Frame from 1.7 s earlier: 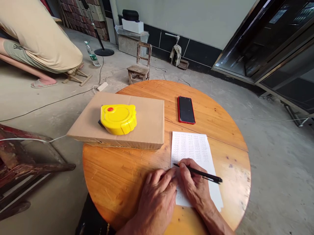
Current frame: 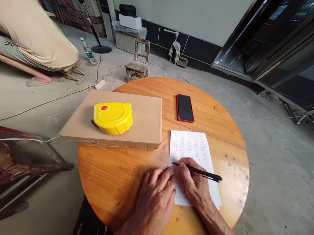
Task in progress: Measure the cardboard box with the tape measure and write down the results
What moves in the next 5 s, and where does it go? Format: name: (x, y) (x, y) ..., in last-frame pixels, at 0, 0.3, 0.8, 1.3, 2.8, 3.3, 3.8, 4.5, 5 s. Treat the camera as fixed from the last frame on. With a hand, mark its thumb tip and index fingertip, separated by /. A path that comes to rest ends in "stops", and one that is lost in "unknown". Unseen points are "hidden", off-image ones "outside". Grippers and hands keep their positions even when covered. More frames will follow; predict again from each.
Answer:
black pen: (198, 171) (198, 171) (202, 173) (201, 172) (200, 172) (207, 171) (210, 174) (198, 166) hidden
left hand: (170, 186)/(179, 176) (170, 186)/(179, 176) (169, 186)/(178, 176) (169, 186)/(178, 177) (170, 186)/(178, 176) (170, 186)/(178, 177) (169, 187)/(179, 177) (179, 196)/(183, 178) (78, 175)/(74, 155)
right hand: (181, 162)/(178, 168) (181, 162)/(178, 168) (184, 163)/(180, 168) (183, 162)/(179, 168) (184, 162)/(180, 167) (189, 160)/(186, 165) (200, 162)/(194, 152) (219, 194)/(210, 181) (132, 143)/(135, 114)

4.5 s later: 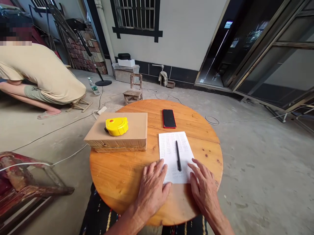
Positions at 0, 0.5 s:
left hand: (165, 181)/(168, 167) (96, 158)/(95, 146)
right hand: (193, 174)/(187, 165) (127, 136)/(128, 120)

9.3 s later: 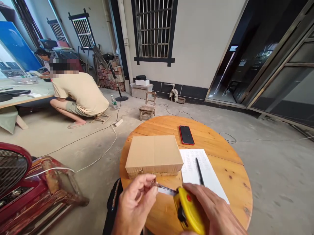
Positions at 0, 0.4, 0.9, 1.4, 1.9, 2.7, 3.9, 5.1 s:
black pen: (200, 172) (200, 172) (201, 174) (227, 182) (225, 191) (224, 199) (223, 165) hidden
yellow tape measure: (190, 211) (152, 151) (148, 140) stops
white paper sheets: (201, 173) (201, 173) (201, 173) (204, 174) (202, 175) (200, 178) (196, 181) (195, 176)
left hand: (151, 183)/(151, 178) (141, 173)/(138, 158) (137, 159)/(133, 146) (186, 208)/(195, 192) (187, 210)/(194, 197) (185, 208)/(191, 196) (203, 164)/(206, 155) (200, 199)/(199, 195)

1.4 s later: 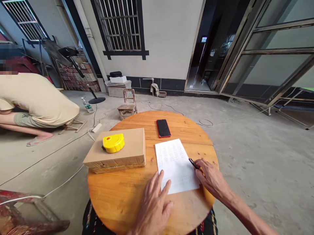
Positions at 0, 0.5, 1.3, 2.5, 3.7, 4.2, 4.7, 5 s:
black pen: (196, 166) (193, 176) (193, 183) (190, 151) hidden hidden (201, 173) (189, 167)
white paper sheets: (176, 164) (175, 165) (173, 168) (173, 171) (171, 166) stops
left hand: (162, 201)/(169, 183) (163, 203)/(169, 188) (161, 201)/(166, 188) (177, 154)/(180, 144) (176, 187)/(175, 184) unknown
right hand: (200, 170)/(196, 170) (199, 180)/(194, 180) (197, 189)/(193, 190) (189, 149)/(194, 153) unknown

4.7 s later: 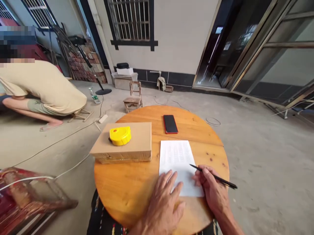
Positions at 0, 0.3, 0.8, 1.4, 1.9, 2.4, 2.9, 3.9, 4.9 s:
black pen: (213, 176) (202, 171) (185, 167) (183, 167) (183, 167) (183, 167) (184, 167) (183, 167) (189, 164)
left hand: (180, 200)/(181, 186) (163, 186)/(171, 181) (163, 180)/(169, 179) (163, 180)/(170, 174) stops
right hand: (203, 169)/(200, 170) (187, 163)/(185, 167) (172, 162)/(171, 166) (172, 162)/(170, 167) (170, 163)/(169, 167) (171, 163)/(169, 168) (172, 162)/(171, 167) (171, 162)/(170, 167) (176, 159)/(175, 164)

